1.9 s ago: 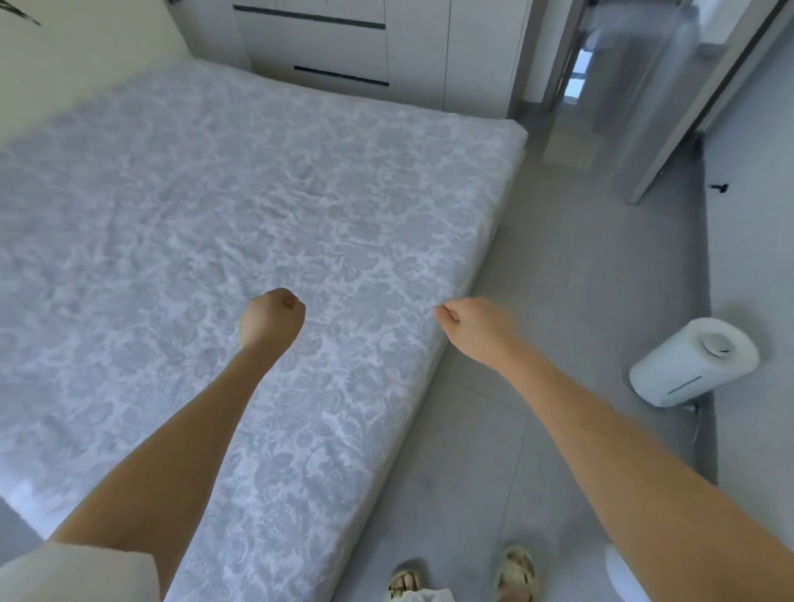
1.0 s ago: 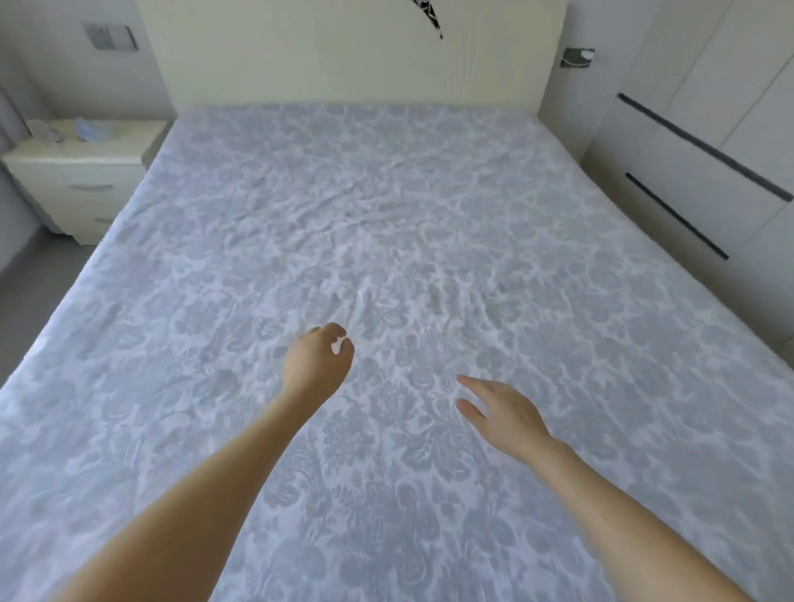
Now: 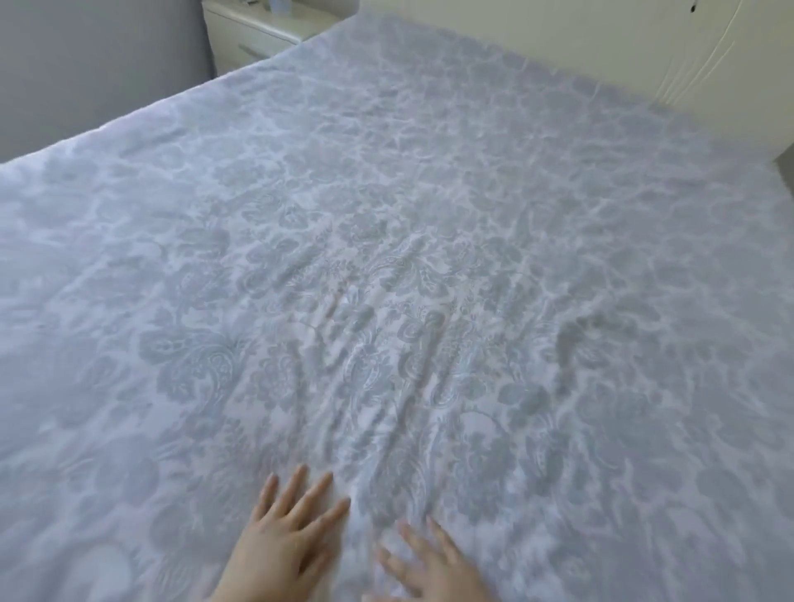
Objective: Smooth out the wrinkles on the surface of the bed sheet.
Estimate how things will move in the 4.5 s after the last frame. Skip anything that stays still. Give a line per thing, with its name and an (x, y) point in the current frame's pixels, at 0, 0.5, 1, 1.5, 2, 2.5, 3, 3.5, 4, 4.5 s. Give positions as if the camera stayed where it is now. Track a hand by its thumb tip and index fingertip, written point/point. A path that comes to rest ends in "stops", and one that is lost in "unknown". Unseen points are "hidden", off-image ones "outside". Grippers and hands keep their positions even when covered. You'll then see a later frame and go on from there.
gray floral bed sheet: (397, 310) (349, 368) (412, 390) (453, 388) (489, 390) (558, 425) (652, 516) (691, 572) (662, 587) (504, 311)
left hand: (331, 546)/(341, 515) (143, 587)/(151, 525) (385, 543)/(379, 487) (370, 399)/(356, 364) (578, 551)/(587, 530) (520, 355)/(507, 331) (745, 535)/(734, 512) outside outside unknown
right hand: (396, 577)/(380, 529) outside (450, 538)/(464, 497) (459, 447)/(460, 411) outside (632, 413)/(639, 391) outside outside outside unknown

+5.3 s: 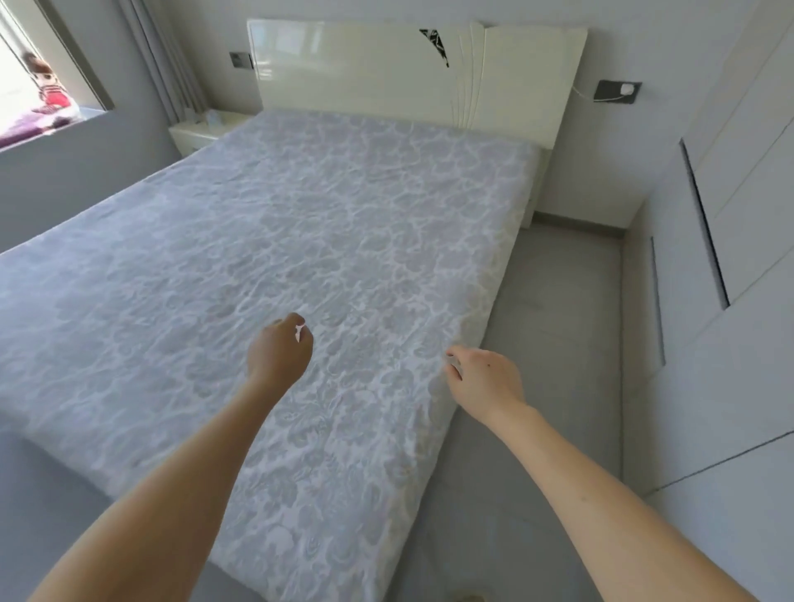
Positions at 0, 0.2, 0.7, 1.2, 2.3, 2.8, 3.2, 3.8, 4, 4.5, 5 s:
gray floral bed sheet: (298, 273) (298, 273) (298, 273) (304, 310) (349, 288) (394, 225) (417, 195) (423, 185) (426, 177) (449, 178) (459, 173)
left hand: (303, 323)/(299, 317) (328, 320)/(319, 313) (318, 313)/(304, 304) (369, 355)/(355, 350) (355, 317)/(342, 321) (422, 260)/(417, 263) (460, 245)/(459, 250) (443, 199)/(435, 199) (460, 200)/(459, 204) (484, 179)/(476, 175) (513, 220)/(503, 212)
right hand: (449, 353)/(444, 339) (436, 332)/(434, 318) (364, 310)/(356, 295) (391, 353)/(375, 352) (370, 321)/(357, 315) (459, 223)/(465, 234) (493, 212)/(492, 206) (466, 199)/(465, 197) (470, 187)/(471, 190) (496, 168)/(498, 162) (506, 203)/(507, 199)

